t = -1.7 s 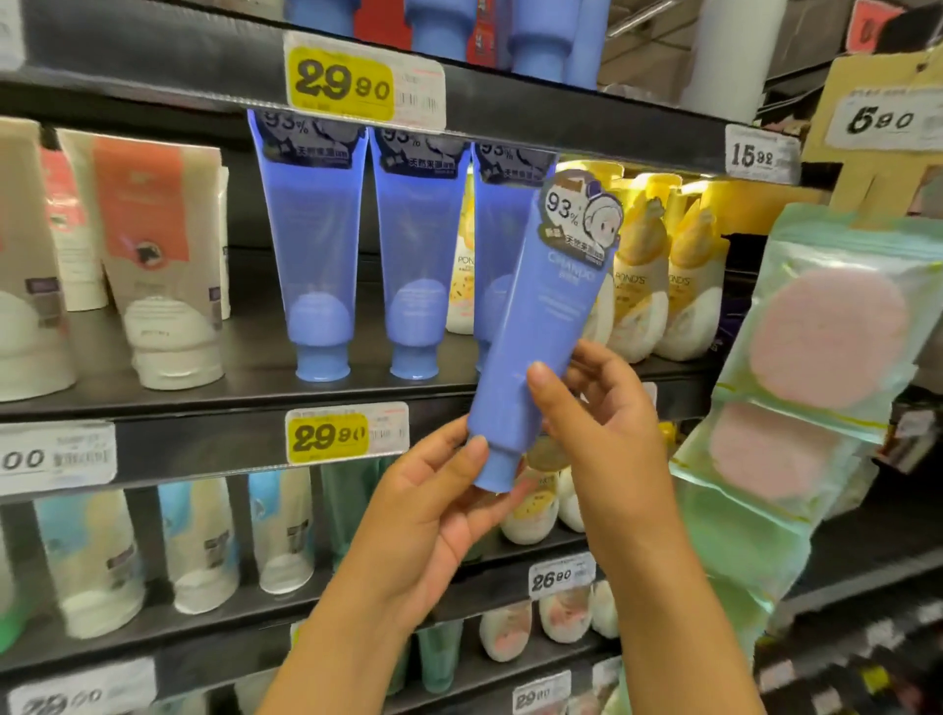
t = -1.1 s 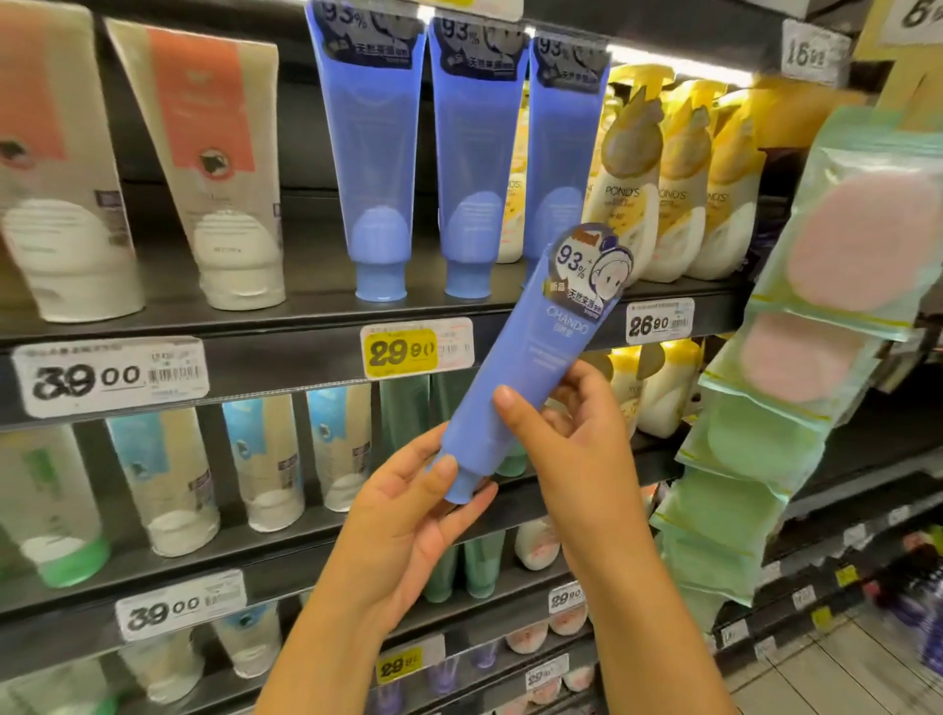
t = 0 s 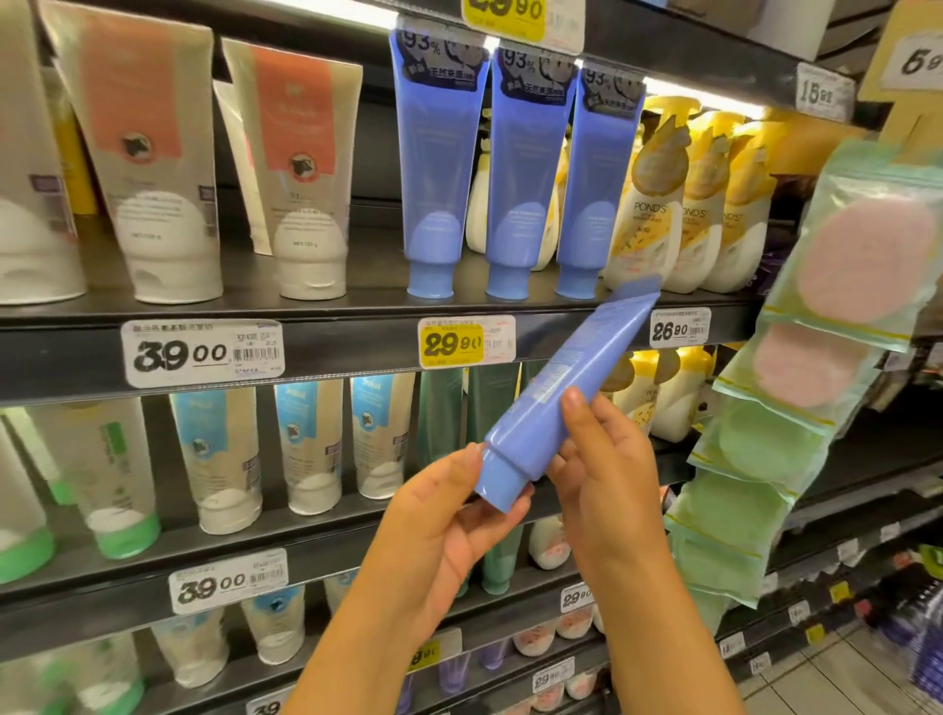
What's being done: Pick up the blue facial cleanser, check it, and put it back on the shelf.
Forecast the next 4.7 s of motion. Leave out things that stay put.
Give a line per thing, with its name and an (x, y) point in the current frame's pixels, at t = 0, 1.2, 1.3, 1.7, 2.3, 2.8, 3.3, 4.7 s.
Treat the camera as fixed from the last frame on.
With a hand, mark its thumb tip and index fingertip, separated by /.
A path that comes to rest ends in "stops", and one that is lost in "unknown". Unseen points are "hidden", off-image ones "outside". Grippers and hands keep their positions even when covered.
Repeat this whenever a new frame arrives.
blue facial cleanser tube: (563, 391) (554, 403) (551, 414) (587, 417) (594, 423) (580, 437) (676, 378) outside
left hand: (484, 458)/(518, 454) (509, 509)/(502, 470) (514, 516)/(496, 474) (505, 483)/(543, 480) (518, 500)/(517, 450) (501, 507)/(507, 446) (599, 481)/(621, 445) (881, 110)/(875, 27)
right hand: (564, 397)/(537, 384) (558, 424)/(561, 388) (544, 434)/(551, 391) (582, 423)/(565, 395) (581, 418)/(562, 398) (566, 422)/(561, 400) (669, 394)/(653, 358) outside

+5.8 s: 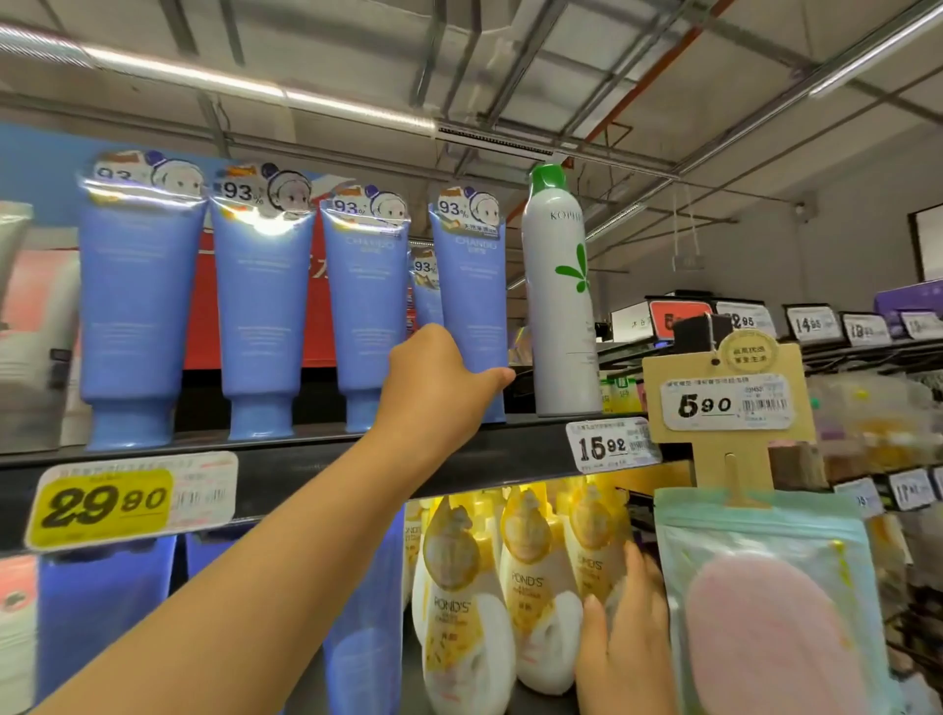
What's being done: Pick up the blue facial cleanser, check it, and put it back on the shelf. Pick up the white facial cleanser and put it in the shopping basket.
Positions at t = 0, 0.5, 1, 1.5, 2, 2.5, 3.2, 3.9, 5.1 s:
blue facial cleanser tube: (473, 295) (462, 299) (461, 300) (442, 300) stops
white Pond's pump bottle: (600, 557) (601, 560) (612, 567) (626, 617) outside outside hidden hidden outside
left hand: (512, 361)/(467, 352) (498, 365)/(444, 336) (495, 366)/(445, 342) (491, 368)/(479, 347) outside outside unknown
right hand: (583, 598)/(622, 535) (571, 601)/(642, 552) (585, 605)/(649, 553) (598, 631)/(638, 598) outside outside outside outside outside

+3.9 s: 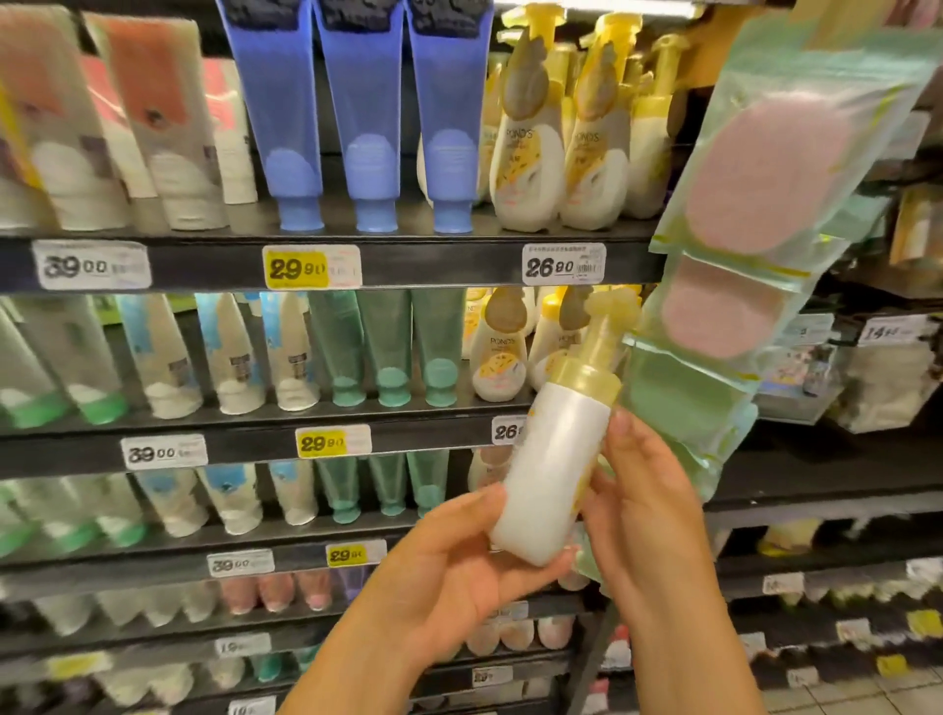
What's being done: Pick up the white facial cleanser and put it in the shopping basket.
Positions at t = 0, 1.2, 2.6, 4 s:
white Pond's pump bottle: (563, 439) (556, 411) (557, 397) (647, 185)
left hand: (532, 519)/(564, 488) (506, 425)/(523, 435) (534, 471)/(506, 401) (632, 220)/(633, 230)
right hand: (614, 415)/(588, 400) (571, 389)/(551, 372) (580, 408)/(561, 373) (639, 179)/(632, 198)

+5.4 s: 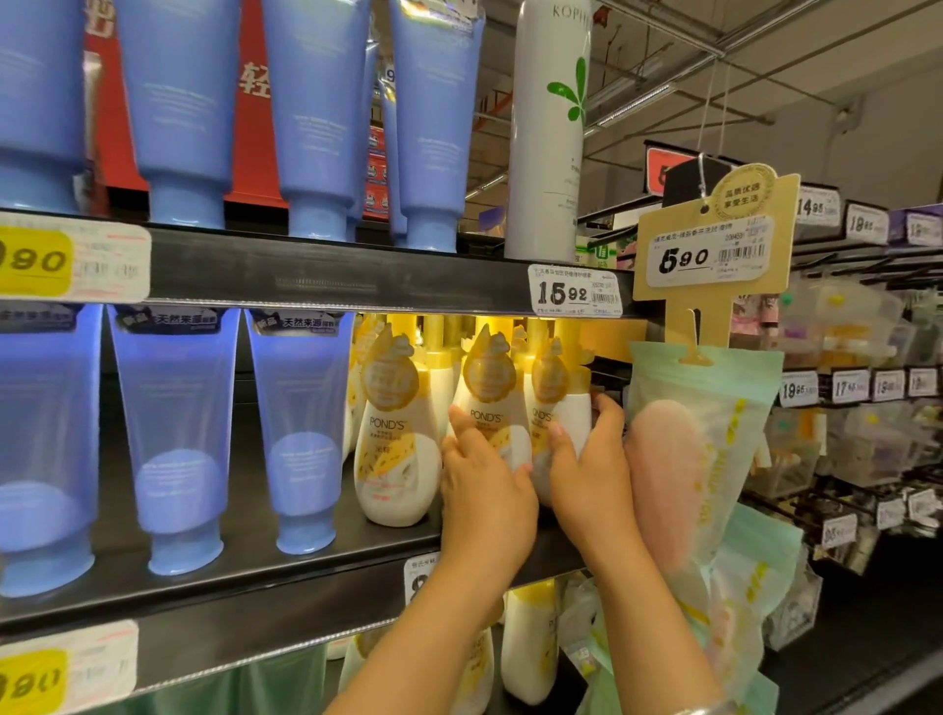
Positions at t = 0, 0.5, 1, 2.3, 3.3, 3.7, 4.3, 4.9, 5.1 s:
white Pond's pump bottle: (491, 405) (493, 407) (494, 419) outside outside outside outside outside outside
left hand: (528, 453)/(447, 394) (546, 445)/(459, 389) (550, 464)/(482, 410) outside outside outside outside outside outside
right hand: (554, 419)/(591, 383) (547, 430)/(593, 382) (548, 432)/(595, 393) (440, 694)/(427, 693) outside outside outside outside outside

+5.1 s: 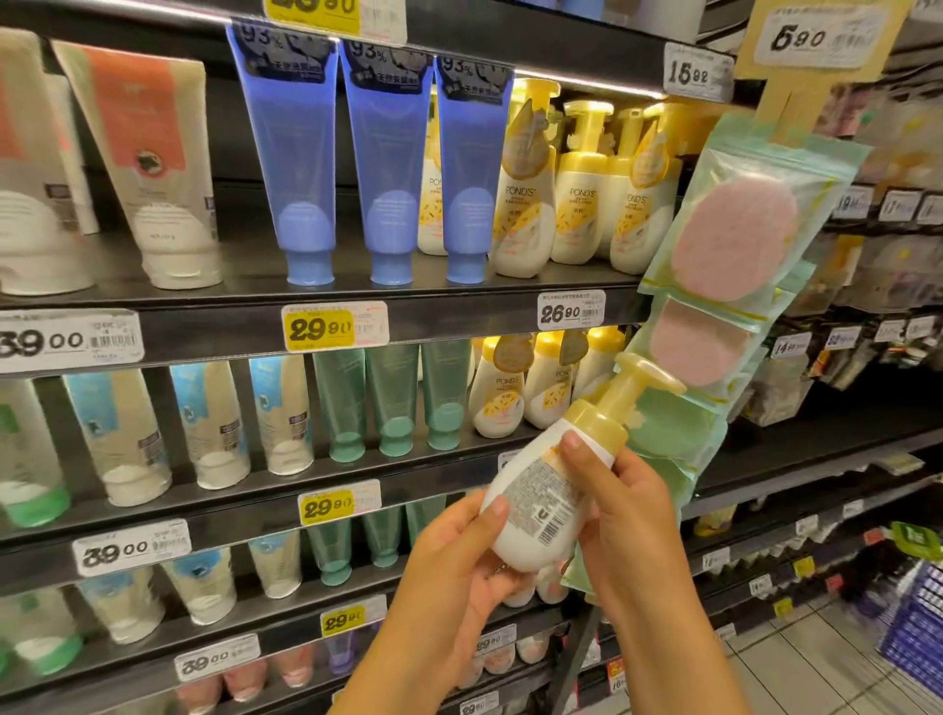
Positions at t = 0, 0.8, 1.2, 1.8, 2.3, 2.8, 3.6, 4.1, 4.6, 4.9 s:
white Pond's pump bottle: (567, 472) (554, 458) (533, 447) (515, 446) (509, 455) (564, 390) (611, 220) (596, 205) stops
left hand: (514, 512)/(529, 489) (496, 490)/(538, 493) (525, 515)/(515, 465) (488, 524)/(469, 452) (462, 524)/(492, 486) (528, 451)/(551, 426) (569, 233)/(540, 201) (576, 237)/(528, 183) (566, 229)/(503, 171) (566, 230)/(497, 184)
right hand: (565, 442)/(552, 430) (583, 422)/(562, 401) (579, 423)/(546, 415) (553, 437)/(521, 413) (487, 454)/(517, 418) (548, 379)/(550, 384) (597, 232)/(603, 219) (578, 226)/(619, 186) (584, 235)/(625, 193) (590, 235)/(624, 199)

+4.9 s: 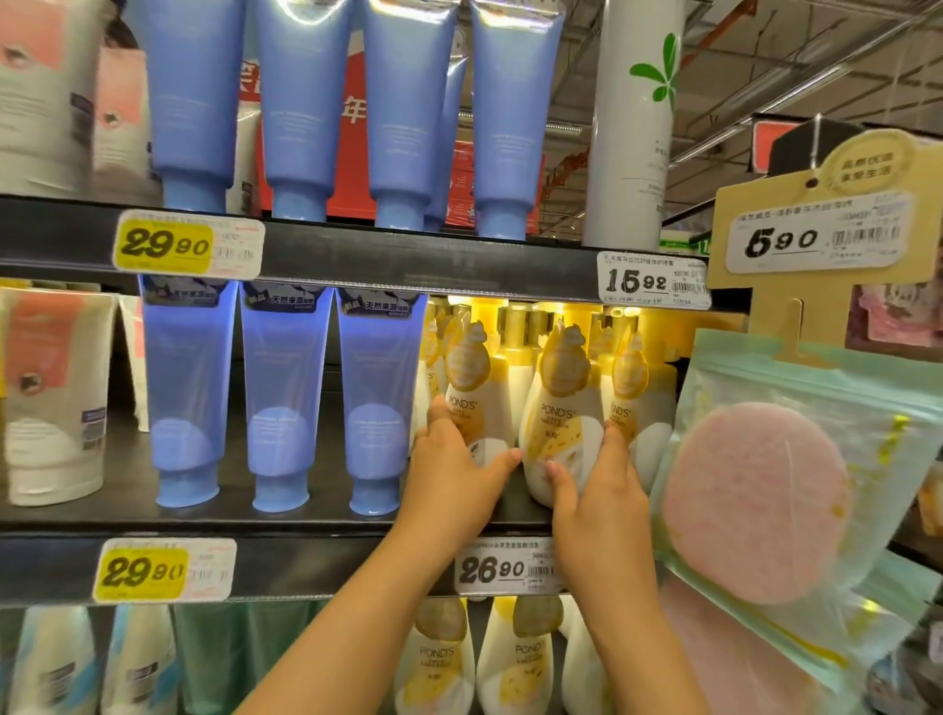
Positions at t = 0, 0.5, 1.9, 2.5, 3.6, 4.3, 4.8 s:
white Pond's pump bottle: (563, 413) (565, 412) (446, 445) (446, 445) (446, 445) (446, 445) hidden
white Pond's pump bottle: (476, 401) (491, 412) outside outside hidden hidden hidden
left hand: (522, 444)/(448, 385) (526, 450)/(466, 416) outside outside unknown
right hand: (552, 454)/(605, 408) (559, 453)/(606, 407) outside/(289, 696) outside outside unknown

